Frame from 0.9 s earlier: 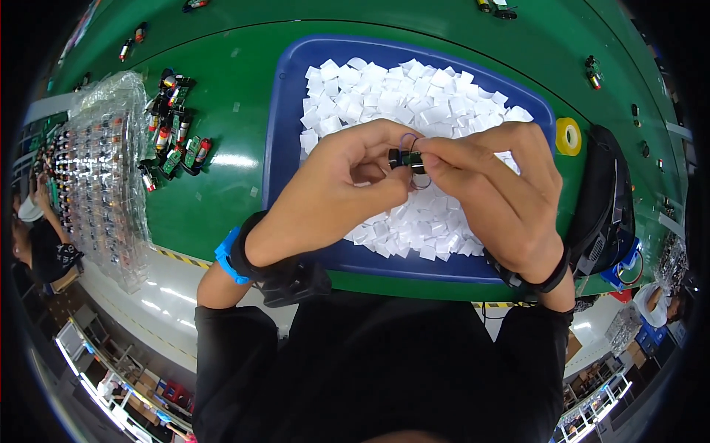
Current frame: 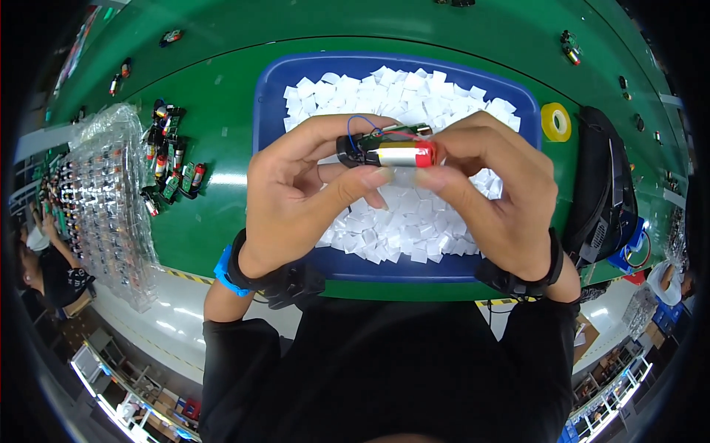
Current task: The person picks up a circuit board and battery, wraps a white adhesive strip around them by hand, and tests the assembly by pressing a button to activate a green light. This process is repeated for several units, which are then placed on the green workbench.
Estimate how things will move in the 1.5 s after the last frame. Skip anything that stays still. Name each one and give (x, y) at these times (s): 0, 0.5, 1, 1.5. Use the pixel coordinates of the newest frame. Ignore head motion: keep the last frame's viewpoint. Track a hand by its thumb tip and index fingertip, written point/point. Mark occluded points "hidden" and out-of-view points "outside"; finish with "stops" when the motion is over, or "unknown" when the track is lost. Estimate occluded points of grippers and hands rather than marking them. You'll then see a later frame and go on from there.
battery and circuit board assembly: (390, 151) (388, 158) (384, 132) outside
left hand: (379, 180)/(378, 123) (386, 186)/(380, 132) (389, 142)/(382, 105) outside
right hand: (415, 191)/(430, 151) (421, 176)/(413, 151) (421, 156)/(425, 143) (427, 186)/(440, 164)

